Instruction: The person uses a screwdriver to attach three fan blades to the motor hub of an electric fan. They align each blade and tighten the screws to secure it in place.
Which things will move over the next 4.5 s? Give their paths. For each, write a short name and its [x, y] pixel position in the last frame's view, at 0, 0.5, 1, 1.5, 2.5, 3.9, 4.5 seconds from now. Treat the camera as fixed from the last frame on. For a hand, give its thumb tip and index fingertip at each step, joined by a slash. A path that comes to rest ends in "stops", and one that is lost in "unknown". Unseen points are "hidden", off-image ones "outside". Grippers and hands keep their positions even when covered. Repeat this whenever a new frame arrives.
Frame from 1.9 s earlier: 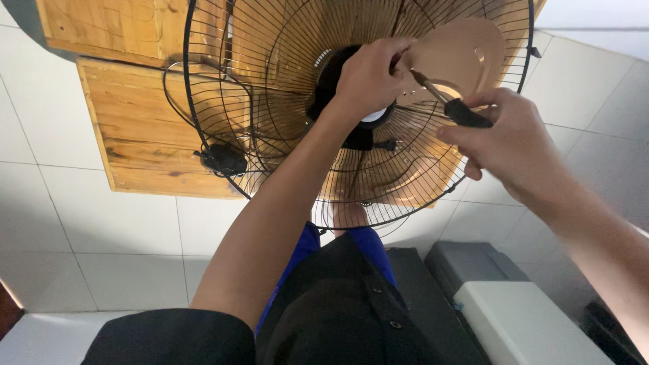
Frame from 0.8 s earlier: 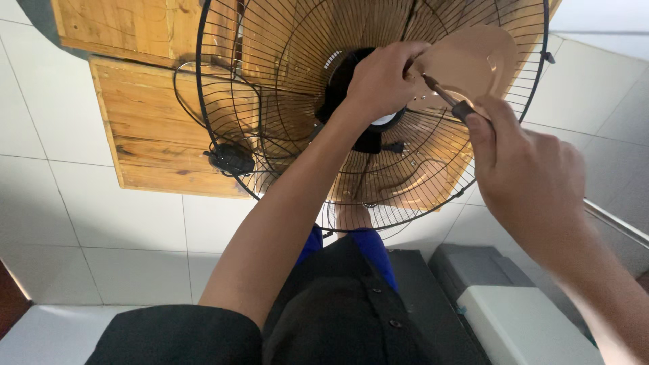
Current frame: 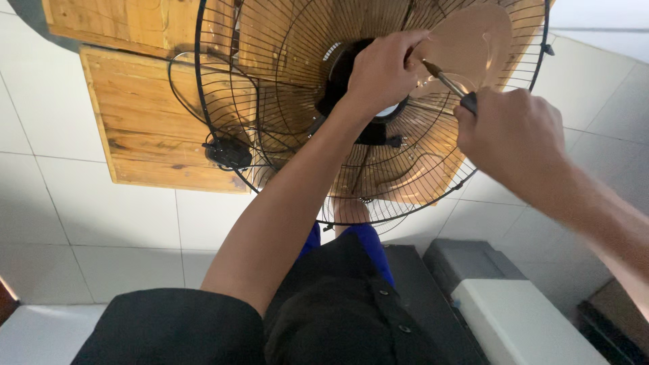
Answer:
black-handled screwdriver: [465, 98] [463, 101] [468, 95] [471, 101] [471, 98] [466, 95] [463, 112]
right hand: [462, 114]/[484, 130] [460, 112]/[467, 107] [463, 113]/[476, 127] [472, 81]/[448, 105] [466, 108]/[474, 131] [471, 109]/[486, 134] [479, 103]/[468, 114]

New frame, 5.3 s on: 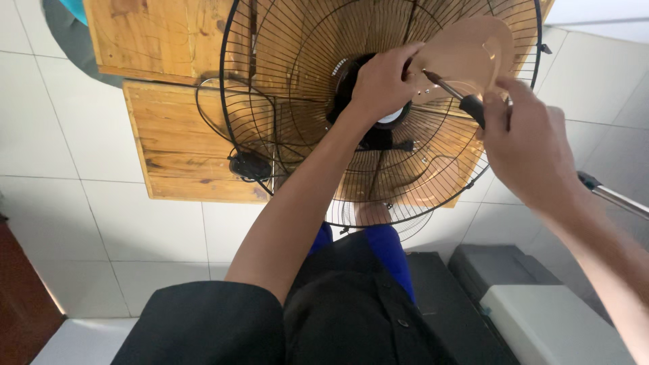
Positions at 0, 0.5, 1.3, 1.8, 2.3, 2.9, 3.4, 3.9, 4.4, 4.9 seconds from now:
black-handled screwdriver: [467, 102] [460, 108] [496, 80] [540, 151] [540, 131] [451, 46] [430, 46] [415, 47] [379, 30] [357, 51]
tan fan blade: [467, 55] [463, 36] [427, 3] outside outside [323, 45] [308, 65] [308, 79] [308, 79] [304, 96]
black motor hub with white cap: [387, 108] [392, 105] [403, 98] [398, 95] [406, 96] [431, 83] [407, 80] [397, 83] [395, 81] [380, 87]
left hand: [411, 75]/[421, 40] [411, 66]/[410, 30] [411, 47]/[410, 44] [390, 46]/[390, 42] [394, 65]/[396, 58] [375, 88]/[376, 83] [345, 73]/[342, 72] [319, 133]/[323, 132] [333, 133]/[333, 133] [363, 127]/[369, 127]
right hand: [489, 105]/[497, 90] [473, 100]/[476, 110] [532, 72]/[499, 107] [567, 155]/[540, 171] [558, 140]/[538, 156] [443, 53]/[451, 55] [414, 45]/[424, 27] [404, 46]/[415, 40] [366, 43]/[381, 40] [349, 65]/[367, 65]

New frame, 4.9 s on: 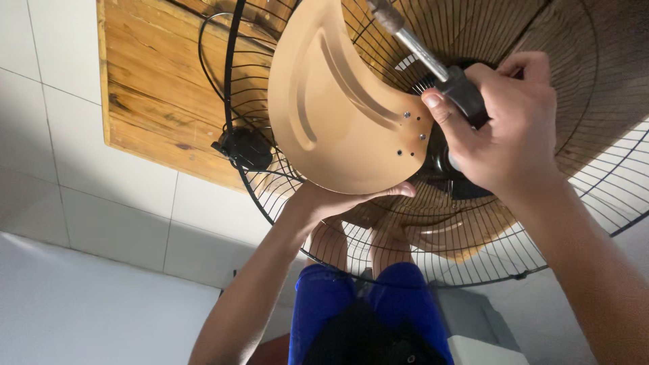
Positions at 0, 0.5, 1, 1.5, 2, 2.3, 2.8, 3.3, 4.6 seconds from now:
black-handled screwdriver: [448, 80] [443, 82] [442, 73] [449, 81] [458, 70] [451, 70] [434, 85] [441, 83] [597, 168]
tan fan blade: [338, 117] [337, 113] [334, 105] [340, 97] [349, 86] [339, 100] [334, 117] [338, 112] [385, 46]
left hand: [407, 187]/[411, 182] [411, 190]/[401, 170] [342, 137]/[347, 122] [343, 122]/[341, 107] [387, 159]/[383, 155] [409, 181]/[400, 163] [408, 195]/[398, 169] [365, 163]/[359, 154] [365, 280]/[379, 236]
right hand: [425, 97]/[452, 105] [417, 98]/[445, 103] [422, 103]/[446, 99] [421, 105]/[443, 109] [437, 91]/[458, 99] [427, 94]/[450, 95] [421, 110]/[446, 98] [425, 109]/[445, 111] [560, 195]/[579, 178]

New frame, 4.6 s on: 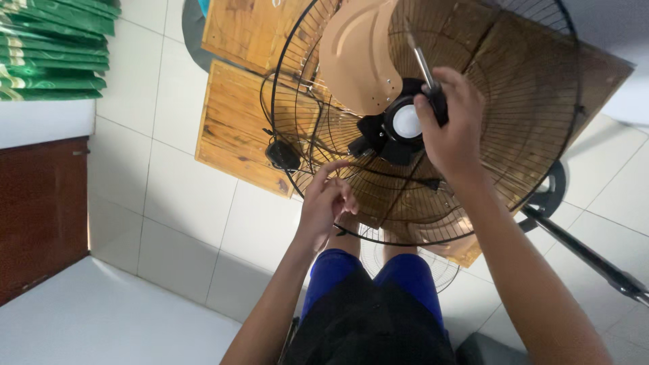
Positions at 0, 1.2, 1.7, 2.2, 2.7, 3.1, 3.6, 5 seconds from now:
black-handled screwdriver: [431, 86] [323, 257] [442, 274] [445, 231] [453, 231] [466, 251] [471, 250] [447, 271]
tan fan blade: [453, 231] [453, 231] [453, 231] [453, 231] [455, 218] [462, 237] [472, 236] [400, 259]
left hand: [340, 191]/[349, 165] [202, 252]/[223, 227] [336, 266]/[344, 258] [390, 232]/[394, 229] [401, 212]/[402, 206] [414, 205]/[414, 198] [430, 201]/[425, 190] [331, 253]/[329, 259]
right hand: [419, 103]/[429, 95] [270, 281]/[273, 278] [433, 275]/[432, 270] [445, 233]/[477, 237] [449, 228]/[470, 236] [465, 250]/[467, 250] [472, 249]/[472, 250] [418, 274]/[423, 275]

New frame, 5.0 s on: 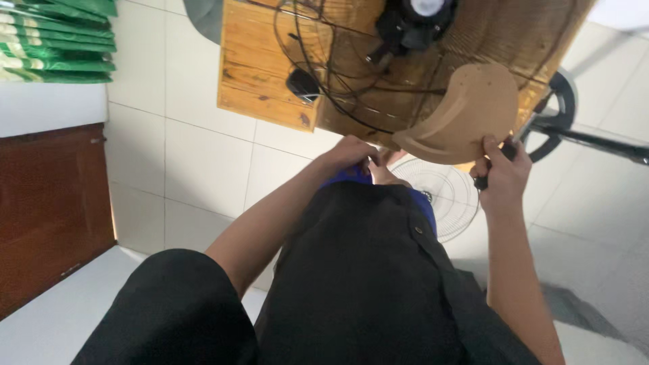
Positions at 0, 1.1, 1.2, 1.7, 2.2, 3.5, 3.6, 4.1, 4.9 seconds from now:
black-handled screwdriver: [509, 149] [490, 159] [514, 188] [516, 93] [514, 85] stops
tan fan blade: [469, 116] [409, 85] [404, 86] [405, 80] [405, 74] [421, 76] [415, 73] [413, 66] [410, 65]
left hand: [379, 154]/[377, 164] [401, 47]/[400, 49] [398, 47]/[398, 50] [409, 42]/[410, 52] [419, 39]/[419, 46] [405, 40]/[407, 36] [403, 40]/[406, 35] [403, 30]/[403, 28] [405, 24]/[404, 29]
right hand: [488, 138]/[492, 138] [476, 133]/[477, 134] [502, 159]/[501, 165] [534, 88]/[537, 76] [491, 94]/[494, 96] [454, 27]/[457, 24] [430, 24]/[435, 19] [416, 26]/[421, 20] [411, 19]/[417, 21]

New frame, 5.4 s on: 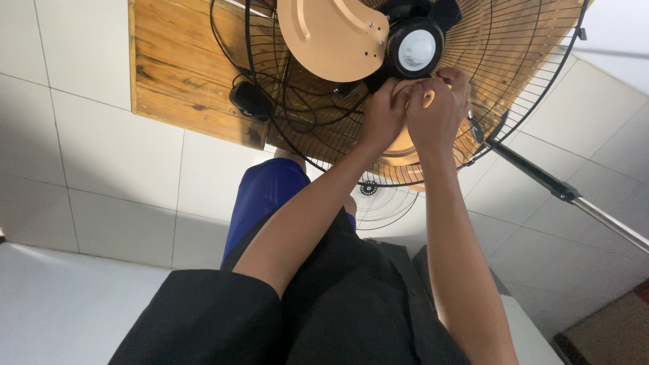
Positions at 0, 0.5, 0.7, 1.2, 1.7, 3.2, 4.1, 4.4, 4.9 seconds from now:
tan fan blade: [405, 127] [404, 124] [403, 124] [418, 122] [413, 126] [419, 126] [408, 132] [408, 137] [389, 142]
right hand: [417, 87]/[419, 90] [417, 86]/[421, 85] [417, 86]/[423, 84] [457, 98]/[449, 97] [428, 101]/[431, 100] [429, 97]/[436, 81] [421, 95]/[427, 96] [425, 94]/[434, 89] [429, 99]/[437, 98]

